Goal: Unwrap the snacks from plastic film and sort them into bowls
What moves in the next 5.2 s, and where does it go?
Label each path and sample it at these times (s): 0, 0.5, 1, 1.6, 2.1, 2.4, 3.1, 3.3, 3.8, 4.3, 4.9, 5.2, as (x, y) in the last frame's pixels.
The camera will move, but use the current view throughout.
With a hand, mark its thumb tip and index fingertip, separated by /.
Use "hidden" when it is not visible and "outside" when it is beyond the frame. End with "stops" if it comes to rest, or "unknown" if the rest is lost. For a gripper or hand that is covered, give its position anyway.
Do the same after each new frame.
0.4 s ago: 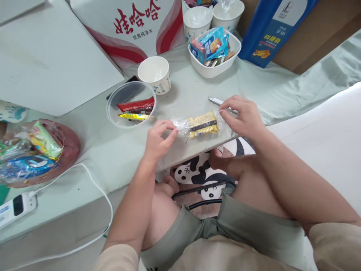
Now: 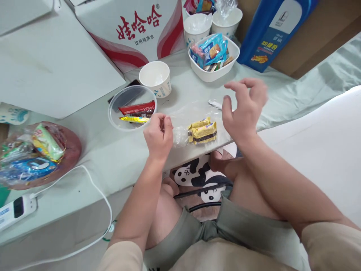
yellow snack packets: (202, 131) (192, 134) (182, 134) (172, 128) (183, 132) (204, 127) (133, 112) stops
clear plastic film sheet: (192, 123) (181, 118) (161, 119) (140, 117) (140, 125) (146, 137) (126, 170) (126, 168) (169, 139) (196, 119) (197, 114) (190, 118)
left hand: (169, 117)/(169, 122) (157, 110)/(157, 118) (117, 95)/(125, 107) (86, 89)/(104, 107) (79, 106)/(81, 114) (66, 107)/(70, 117) (40, 133)/(53, 145) (68, 128)/(75, 138) (109, 125)/(97, 101) (173, 127)/(162, 105) (172, 139)/(158, 99) (156, 153)/(152, 106)
right hand: (219, 106)/(212, 97) (203, 137)/(191, 132) (190, 131)/(178, 125) (172, 140)/(165, 129) (184, 142)/(175, 132) (204, 129)/(198, 110) (127, 116)/(122, 100) (153, 149)/(154, 130) (191, 105)/(199, 111) (231, 82)/(231, 90) (236, 80)/(233, 85) (245, 75)/(242, 83)

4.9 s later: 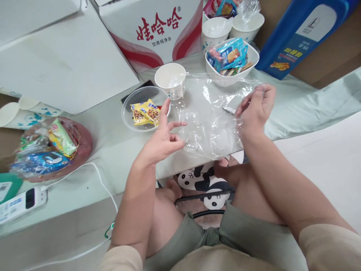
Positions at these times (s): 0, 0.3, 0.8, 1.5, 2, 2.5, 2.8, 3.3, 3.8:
clear plastic film sheet: (212, 119) (206, 123) (206, 125) (200, 125) (214, 125) (216, 122) (215, 121) (218, 120) (195, 135)
left hand: (187, 143)/(175, 102) (172, 157)/(171, 109) (176, 130)/(174, 113) (222, 141)/(229, 133) (234, 162)/(232, 164) (190, 129)/(164, 98) (182, 115)/(176, 118) (175, 122)/(172, 117) (145, 109)/(146, 111)
right hand: (260, 87)/(253, 92) (268, 82)/(263, 90) (250, 93)/(249, 102) (235, 102)/(236, 105) (244, 97)/(243, 100) (274, 85)/(262, 96) (284, 87)/(262, 95) (242, 109)/(245, 105) (244, 108)/(246, 99)

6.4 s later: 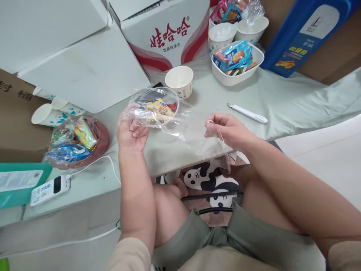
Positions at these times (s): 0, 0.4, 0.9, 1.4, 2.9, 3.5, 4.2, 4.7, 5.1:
clear plastic film sheet: (172, 124) (171, 116) (174, 122) (198, 129) (214, 133) (205, 148) (203, 140) (205, 140) (199, 136)
left hand: (137, 110)/(133, 113) (138, 110)/(137, 111) (144, 113)/(144, 115) (112, 104)/(132, 100) (235, 144)/(232, 145) (196, 148)/(200, 150) (199, 149)/(203, 153) (193, 151)/(203, 150) (183, 138)/(189, 139)
right hand: (202, 129)/(206, 130) (219, 111)/(229, 113) (222, 112)/(225, 115) (233, 103)/(236, 107) (224, 128)/(223, 114) (219, 136)/(215, 151) (203, 131)/(207, 131) (204, 121)/(210, 127) (213, 114)/(219, 118)

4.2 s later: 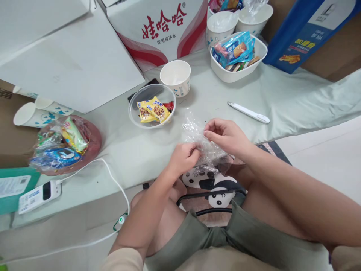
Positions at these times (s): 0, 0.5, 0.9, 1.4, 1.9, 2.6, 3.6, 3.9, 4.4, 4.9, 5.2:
clear plastic film sheet: (202, 143) (204, 143) (197, 139) (198, 140) (195, 147) (191, 171) (212, 152) (213, 122) (206, 132) (205, 137) (205, 134)
left hand: (197, 152)/(202, 156) (191, 155)/(202, 153) (180, 141)/(187, 142) (185, 131)/(188, 135) (184, 137)/(186, 143) (194, 162)/(190, 159) (178, 116)/(173, 117) (201, 127)/(202, 119) (199, 123)/(194, 123) (182, 125)/(189, 129) (197, 130)/(189, 122)
right hand: (202, 135)/(206, 134) (203, 123)/(209, 130) (213, 116)/(219, 120) (206, 121)/(212, 116) (237, 104)/(239, 96) (200, 155)/(185, 140) (212, 147)/(215, 152) (222, 114)/(220, 122) (215, 121)/(210, 120) (219, 122)/(212, 128) (211, 126)/(214, 110)

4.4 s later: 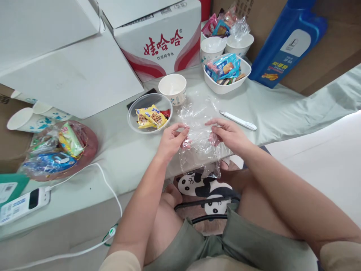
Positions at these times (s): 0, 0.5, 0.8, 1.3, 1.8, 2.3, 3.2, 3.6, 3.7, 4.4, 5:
clear plastic film sheet: (200, 137) (199, 142) (199, 139) (198, 133) (189, 137) (192, 130) (169, 87) hidden hidden hidden hidden
film-wrapped blue snack packets: (50, 163) (50, 163) (50, 163) (50, 163) (50, 163) (50, 163) (50, 163) (50, 163) (50, 163) (48, 162) (183, 127)
left hand: (193, 129)/(189, 129) (178, 131)/(185, 134) (191, 135)/(185, 128) (192, 136)/(190, 131) (179, 132)/(178, 133) (196, 142)/(194, 132) (194, 139)/(197, 142) (179, 142)/(181, 144) (170, 144)/(172, 145) (149, 144)/(149, 153) (166, 139)/(169, 130)
right hand: (208, 127)/(204, 126) (211, 128)/(206, 134) (205, 132)/(207, 118) (200, 135)/(199, 134) (199, 136)/(200, 138) (201, 138)/(204, 141) (177, 84)/(172, 84) unknown

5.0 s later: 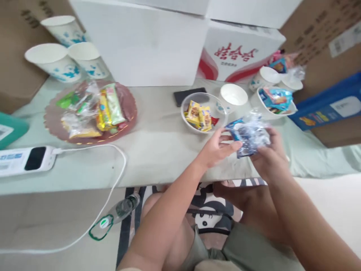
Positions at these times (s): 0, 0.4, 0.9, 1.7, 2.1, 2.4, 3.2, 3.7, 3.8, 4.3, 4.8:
film-wrapped blue snack packets: (249, 135) (235, 140) (238, 140) (246, 130) (246, 142) (246, 144) (244, 143) (245, 147) (243, 147) (251, 146) (246, 146)
white utility knife: (279, 145) (280, 143) (290, 147) (293, 157) (296, 147) (341, 155) stops
left hand: (241, 142)/(233, 133) (244, 145)/(230, 130) (244, 143)/(241, 135) (254, 135)/(242, 131) (250, 146)/(240, 130) (248, 144)/(243, 135) (239, 141)/(232, 139) (231, 142)/(224, 137) (232, 145)/(224, 139) (233, 133)/(222, 137) (230, 135)/(221, 139)
right hand: (253, 144)/(259, 125) (272, 148)/(274, 141) (281, 145)/(272, 143) (268, 159)/(260, 161) (277, 149)/(271, 142) (259, 147)/(257, 133) (282, 146)/(280, 144) (272, 148)/(267, 138) (264, 149)/(257, 140) (279, 145)/(271, 143) (275, 144)/(269, 143)

